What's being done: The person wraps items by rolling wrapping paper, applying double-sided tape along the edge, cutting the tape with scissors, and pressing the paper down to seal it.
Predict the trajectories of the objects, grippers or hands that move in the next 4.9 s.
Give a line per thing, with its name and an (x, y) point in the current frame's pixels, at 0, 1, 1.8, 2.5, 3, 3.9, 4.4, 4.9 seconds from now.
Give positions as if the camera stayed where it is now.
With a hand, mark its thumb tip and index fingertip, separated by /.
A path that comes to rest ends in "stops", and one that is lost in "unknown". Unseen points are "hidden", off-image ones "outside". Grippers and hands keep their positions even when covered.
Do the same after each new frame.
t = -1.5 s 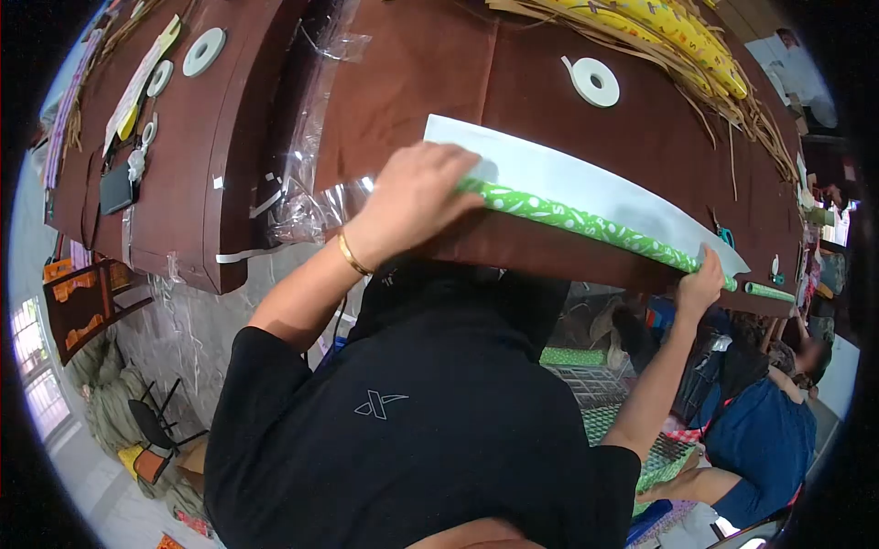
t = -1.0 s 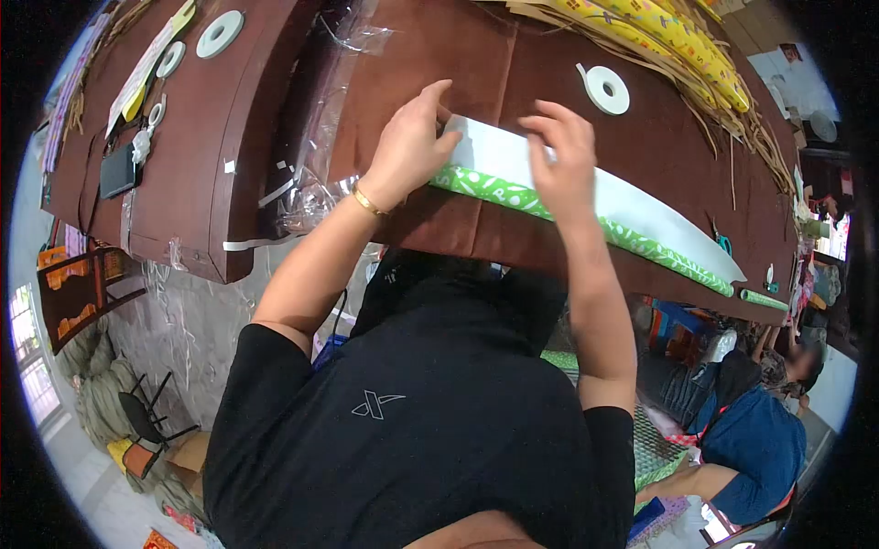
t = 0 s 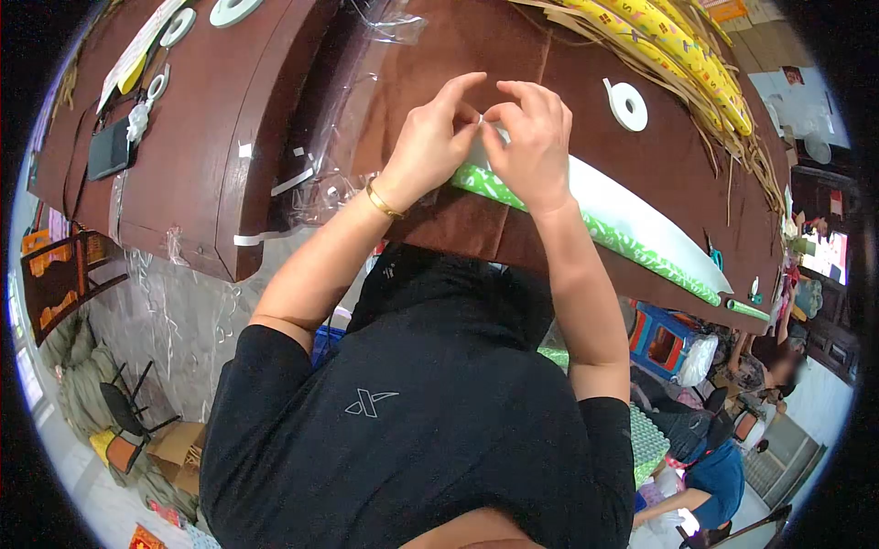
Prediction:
white tape backing strip: hidden hidden hidden (517, 130) (594, 167) (560, 139) (547, 163) (546, 162)
left hand: (475, 125)/(481, 78) (478, 130)/(488, 79) (477, 135)/(500, 84) (470, 131)/(485, 81) (486, 127)/(483, 82) (485, 120)/(485, 80) (485, 119)/(488, 85) (486, 88)/(496, 90)
right hand: (491, 125)/(493, 117) (493, 124)/(497, 121) (499, 130)/(504, 129) (533, 126)/(535, 125) (636, 179)/(635, 182) (561, 156)/(576, 140) (561, 157)/(564, 155) (562, 157)/(566, 156)

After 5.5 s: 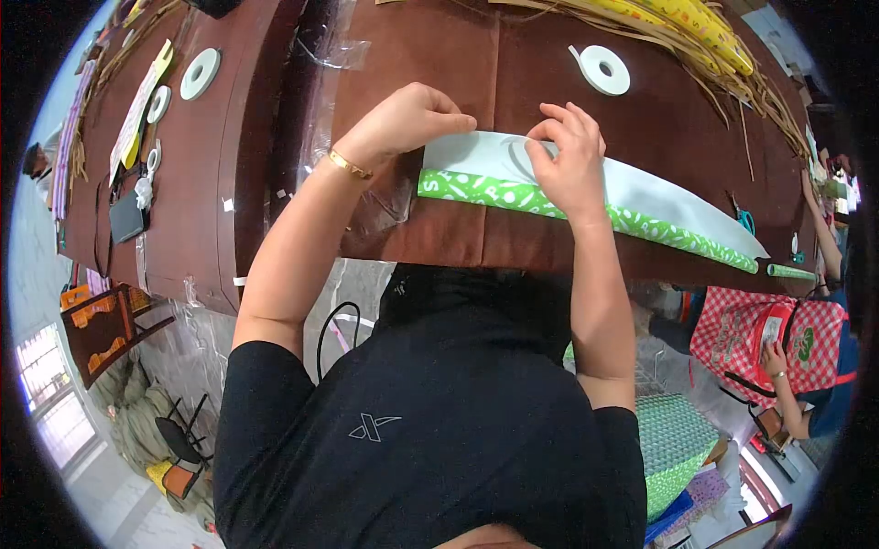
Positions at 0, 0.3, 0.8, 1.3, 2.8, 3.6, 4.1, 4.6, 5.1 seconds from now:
green patterned wrapping paper roll: (611, 206) (612, 206) (614, 206) (614, 205) (604, 199) (631, 215) (653, 221) (634, 212) (619, 215)
white tape backing strip: (515, 156) (509, 155) (508, 151) (507, 151) (469, 127) (440, 117) (505, 98) (737, 217) (723, 274)
left hand: (472, 125)/(458, 133) (465, 129)/(471, 120) (500, 115)/(491, 119) (482, 124)/(480, 128) (481, 179)/(483, 163) (469, 190)/(468, 174) (487, 217)/(503, 176) (455, 196)/(473, 165) (512, 227)/(541, 179)
right hand: (534, 140)/(538, 139) (533, 141)/(537, 140) (532, 140)/(535, 139) (533, 142)/(536, 141) (491, 147)/(505, 124) (465, 125)/(465, 119) (523, 110)/(526, 108) (814, 260)/(807, 254) (775, 324)/(773, 329)

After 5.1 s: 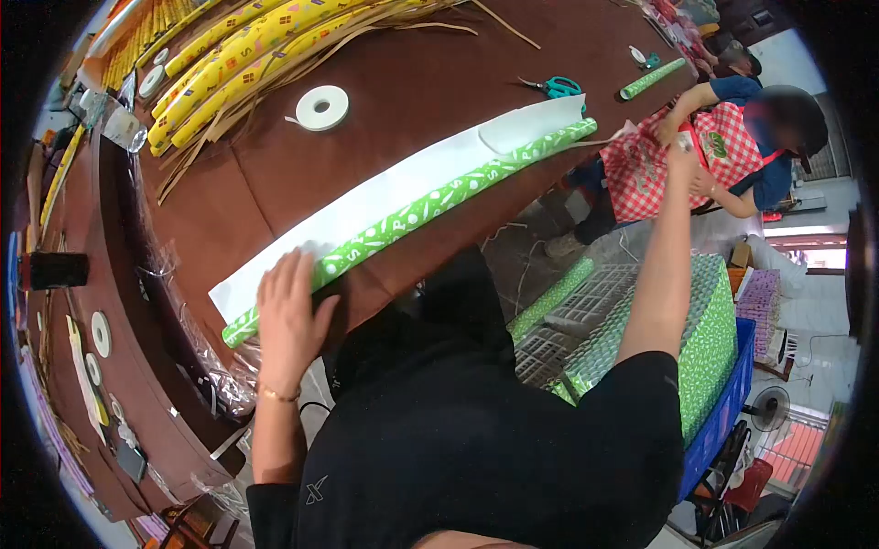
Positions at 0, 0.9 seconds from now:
green patterned wrapping paper roll: (389, 217) (408, 209)
white tape backing strip: (588, 143) (619, 144)
left hand: (325, 298)/(307, 253) (371, 260)/(368, 226)
right hand: (670, 134)/(674, 139) (658, 102)/(661, 111)

